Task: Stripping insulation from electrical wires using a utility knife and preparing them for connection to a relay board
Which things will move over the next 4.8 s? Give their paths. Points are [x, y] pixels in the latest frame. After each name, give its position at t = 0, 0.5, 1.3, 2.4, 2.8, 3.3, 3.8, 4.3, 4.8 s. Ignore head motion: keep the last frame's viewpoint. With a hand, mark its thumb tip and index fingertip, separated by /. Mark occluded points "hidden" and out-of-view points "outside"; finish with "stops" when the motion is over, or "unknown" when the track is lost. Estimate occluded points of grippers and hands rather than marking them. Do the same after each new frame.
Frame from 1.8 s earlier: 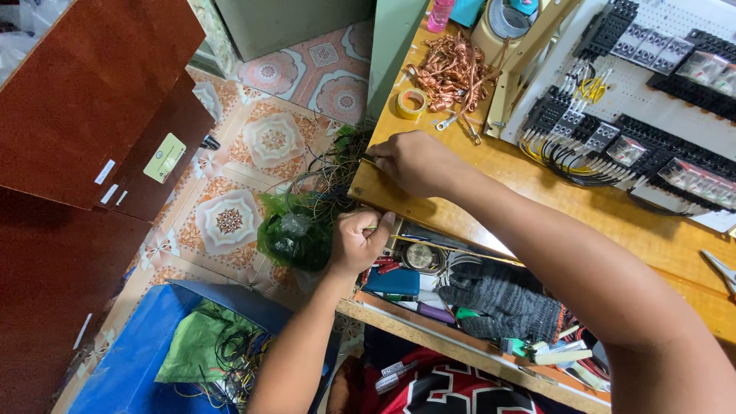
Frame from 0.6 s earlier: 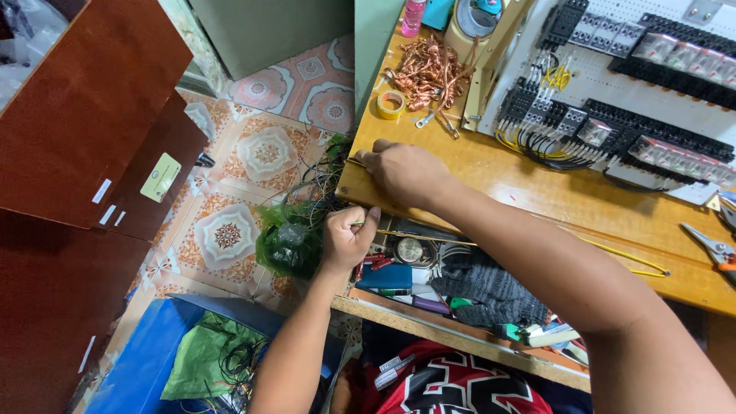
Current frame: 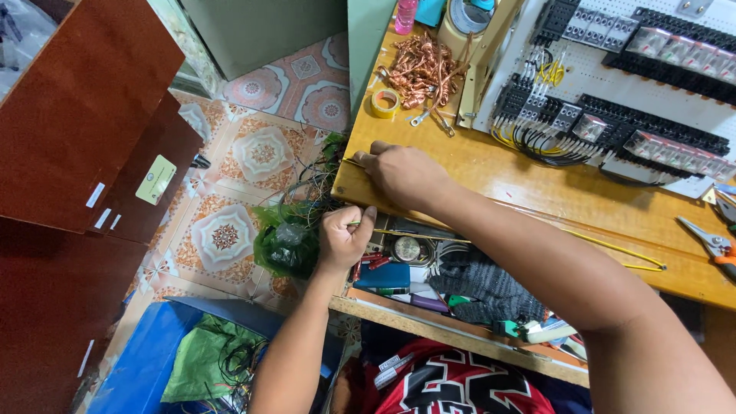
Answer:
yellow electrical wire: [439, 239] [442, 238] [447, 240] [455, 240] [456, 240] [455, 240] [457, 239] [459, 241] [462, 241]
utility knife with dark blade: [360, 164] [365, 165] [366, 166] [375, 169] [381, 170] [384, 170] [385, 170] [396, 175] [396, 174]
right hand: [370, 172]/[368, 171] [377, 176]/[374, 172] [385, 176]/[375, 172] [389, 173]/[385, 174] [394, 177]/[388, 175] [399, 178]/[392, 177] [401, 178]/[396, 176] [412, 182]/[405, 179] [413, 184]/[407, 178]

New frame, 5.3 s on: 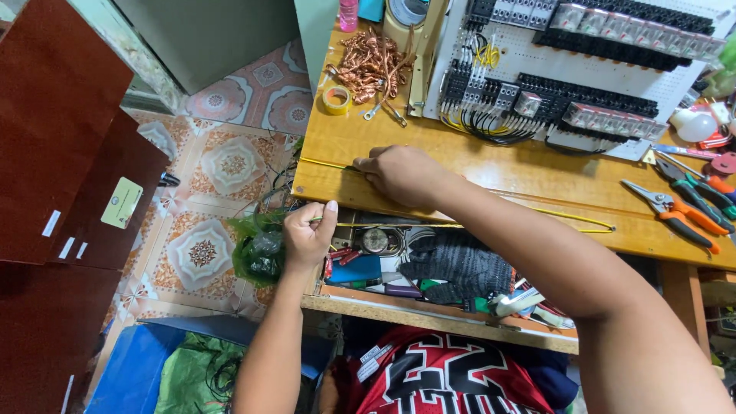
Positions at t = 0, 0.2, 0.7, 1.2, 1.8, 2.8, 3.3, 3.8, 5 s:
yellow electrical wire: [419, 225] [418, 225] [419, 226] [384, 197] [367, 185] stops
left hand: [333, 203]/[318, 236] [332, 203]/[319, 235] [335, 204]/[321, 236] [326, 169]/[309, 192] [335, 168]/[320, 166] [340, 171]/[322, 167] stops

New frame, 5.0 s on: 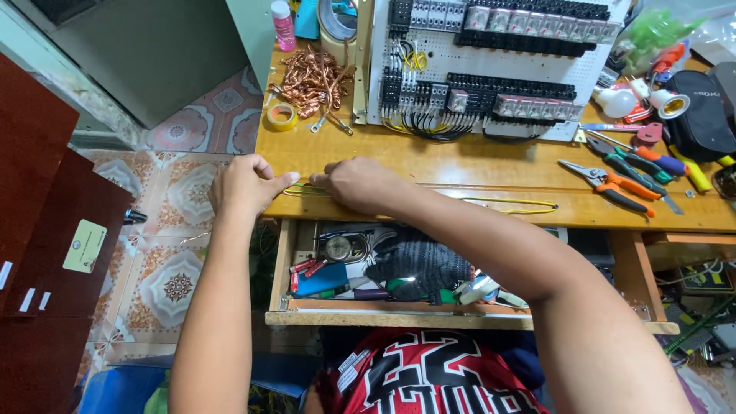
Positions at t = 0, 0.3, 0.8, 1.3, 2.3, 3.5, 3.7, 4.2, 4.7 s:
yellow electrical wire: [320, 193] [326, 195] [325, 195] [335, 200] [337, 205] [331, 203] stops
left hand: [293, 181]/[273, 183] [293, 181]/[273, 182] [291, 182]/[273, 188] [288, 183]/[271, 197] [294, 179]/[289, 181] [292, 182]/[294, 177] [291, 182]/[293, 176] stops

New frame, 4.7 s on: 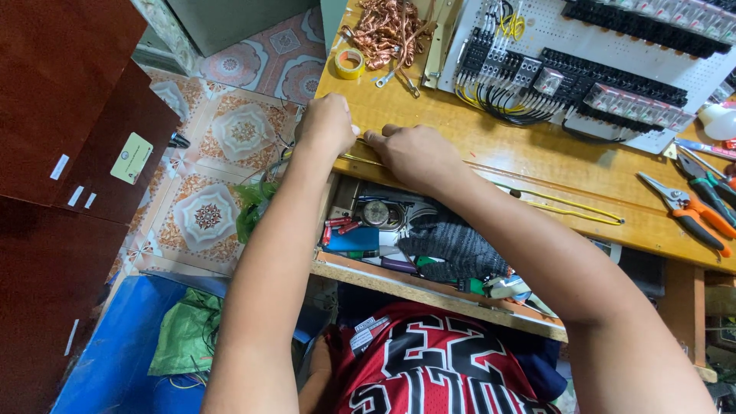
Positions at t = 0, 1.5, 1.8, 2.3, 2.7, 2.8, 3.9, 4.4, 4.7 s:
utility knife with dark blade: [363, 138] [378, 145] [374, 143] [375, 143] [381, 146] [382, 146] [378, 146] [383, 150] [386, 151]
left hand: [346, 130]/[347, 124] [355, 137]/[349, 137] [354, 138]/[350, 137] [353, 137]/[351, 137] [354, 137]/[351, 136] [355, 138]/[351, 135] [353, 138]/[353, 136] [359, 138]/[350, 136] [370, 145]/[352, 137]
right hand: [380, 154]/[378, 147] [397, 156]/[390, 150] [389, 150]/[382, 147] [390, 152]/[383, 148] [397, 151]/[392, 151] [399, 153]/[395, 152] [394, 152]/[387, 150] [397, 160]/[395, 153] [397, 162]/[397, 156]

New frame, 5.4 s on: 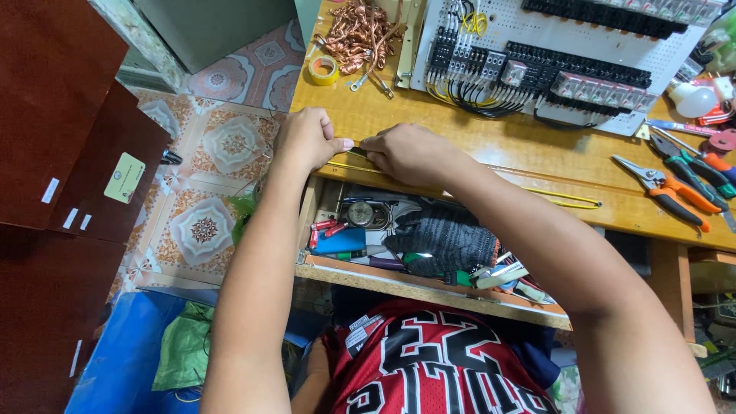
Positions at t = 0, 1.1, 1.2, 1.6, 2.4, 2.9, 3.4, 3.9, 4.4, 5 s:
utility knife with dark blade: [359, 151] [361, 151] [365, 153] [367, 153] [361, 151] [365, 154] [371, 156] [381, 160] stops
right hand: [371, 154]/[372, 157] [376, 156]/[378, 161] [380, 157]/[383, 160] [381, 159]/[378, 157] [373, 157]/[373, 159] [381, 158]/[382, 161] [388, 161]/[385, 159] [400, 165]/[397, 162] [398, 166]/[395, 162] [392, 163]/[390, 163]

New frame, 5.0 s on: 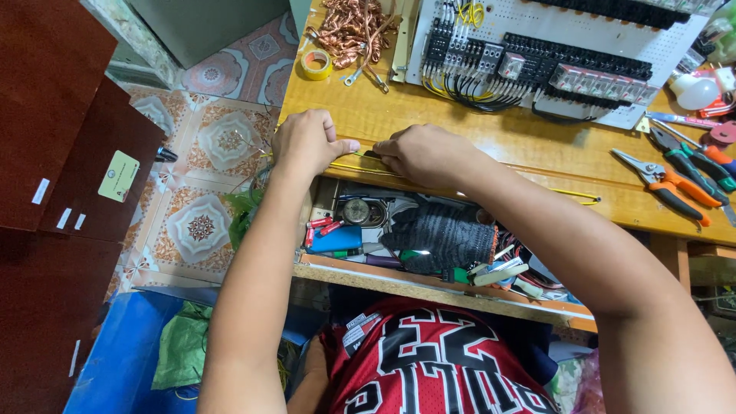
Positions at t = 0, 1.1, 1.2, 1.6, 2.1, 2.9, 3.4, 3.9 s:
yellow electrical wire: [373, 171] [373, 169] [373, 169] [380, 170] [398, 183] [384, 205] stops
utility knife with dark blade: [373, 154] [375, 155] [373, 155] [387, 158] [392, 157] [380, 153] stops
left hand: [351, 150]/[329, 147] [350, 149]/[328, 147] [351, 150]/[329, 147] [348, 146]/[328, 141] [358, 174]/[336, 179] [360, 146]/[333, 162] stops
right hand: [386, 159]/[385, 160] [391, 162]/[385, 159] [392, 162]/[385, 158] [405, 164]/[399, 160] [405, 164]/[399, 159] [394, 160]/[392, 157] [396, 161]/[395, 159] [404, 162]/[395, 156]

